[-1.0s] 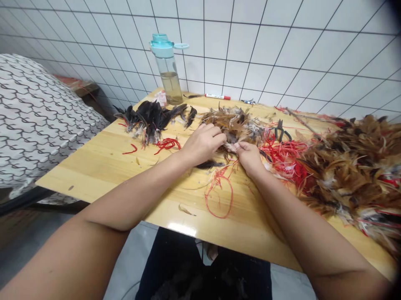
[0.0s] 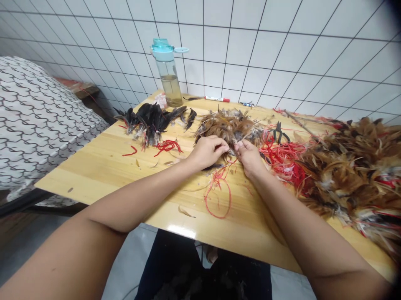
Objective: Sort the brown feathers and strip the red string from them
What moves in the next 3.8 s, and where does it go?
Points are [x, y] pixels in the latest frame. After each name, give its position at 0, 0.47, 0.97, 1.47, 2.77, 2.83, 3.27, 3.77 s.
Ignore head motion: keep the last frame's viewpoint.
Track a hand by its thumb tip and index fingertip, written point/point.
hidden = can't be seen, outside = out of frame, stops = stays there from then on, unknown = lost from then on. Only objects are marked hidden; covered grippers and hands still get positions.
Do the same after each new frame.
bunch of brown feathers: [230, 134] [230, 135] [229, 135] [227, 134] [250, 128] [248, 128] stops
left hand: [227, 147]/[228, 149] [231, 146]/[228, 150] [230, 147]/[225, 151] [231, 145]/[223, 149] [223, 149]/[230, 146] [223, 150]/[230, 148] [215, 142]/[221, 142] [222, 147]/[223, 149]

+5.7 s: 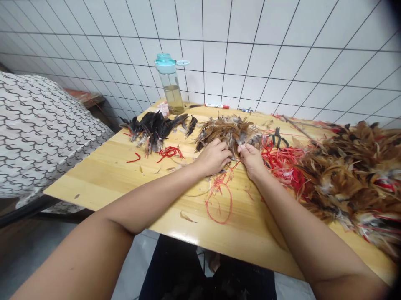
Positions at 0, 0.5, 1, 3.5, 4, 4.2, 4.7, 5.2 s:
bunch of brown feathers: [242, 135] [240, 136] [237, 138] hidden hidden [237, 138] [236, 138] [231, 139]
brown feather with grey base: hidden hidden hidden [225, 142] [230, 146] stops
left hand: [231, 159]/[231, 158] [219, 152]/[222, 155] [223, 152]/[223, 155] [222, 146]/[221, 146] [228, 153]/[228, 154] [225, 150]/[224, 153] [223, 153]/[225, 156] [221, 151]/[219, 152]

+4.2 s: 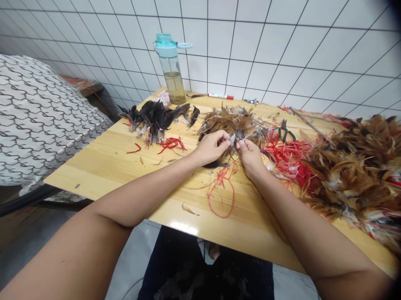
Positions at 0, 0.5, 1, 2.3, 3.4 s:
bunch of brown feathers: [242, 130] [241, 130] [236, 131] [239, 130] [231, 130]

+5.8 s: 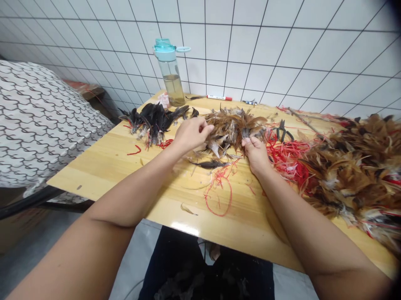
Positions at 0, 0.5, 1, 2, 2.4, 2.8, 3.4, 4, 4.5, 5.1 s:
bunch of brown feathers: [249, 127] [248, 127] [242, 128] [231, 131] [239, 127] [248, 126] [242, 128] [236, 131] [235, 131] [232, 132]
brown feather with white fluffy base: [214, 144] [215, 139] [221, 125] hidden hidden hidden hidden hidden hidden hidden
left hand: [212, 130]/[205, 135] [216, 147]/[210, 149] [225, 136]/[217, 137] [229, 146]/[221, 144] [222, 142]/[222, 142] [220, 146]/[224, 144] [226, 143]/[227, 145] [224, 139]/[223, 142] [224, 138]/[226, 136] [231, 144]/[228, 148]

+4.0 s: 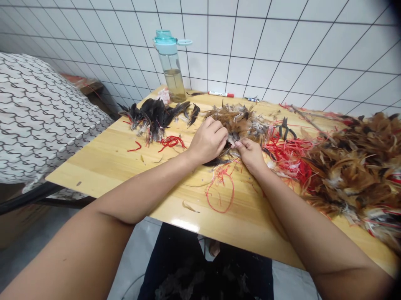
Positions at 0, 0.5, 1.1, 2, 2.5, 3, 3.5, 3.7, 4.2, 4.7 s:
bunch of brown feathers: [239, 127] [238, 127] [235, 129] [231, 128] [241, 122] [244, 123] [246, 123] [244, 124] [238, 127] [234, 129]
left hand: [226, 136]/[225, 139] [227, 135]/[229, 133] [234, 142]/[230, 145] [235, 145]/[229, 147] [231, 139]/[229, 136] [228, 151]/[227, 149] [225, 147]/[225, 147] [224, 147]/[226, 148] [223, 144]/[225, 146] [222, 141]/[223, 143]
right hand: [235, 142]/[232, 148] [233, 140]/[236, 148] [233, 144]/[233, 150] [228, 146]/[225, 154] [238, 136]/[239, 145] unknown

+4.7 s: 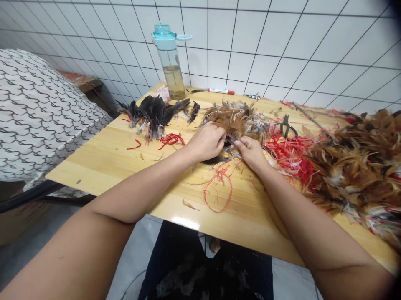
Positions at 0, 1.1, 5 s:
bunch of brown feathers: [235, 127] hidden [249, 121]
left hand: [222, 138]/[223, 141] [223, 134]/[224, 137] [235, 148]/[235, 151]

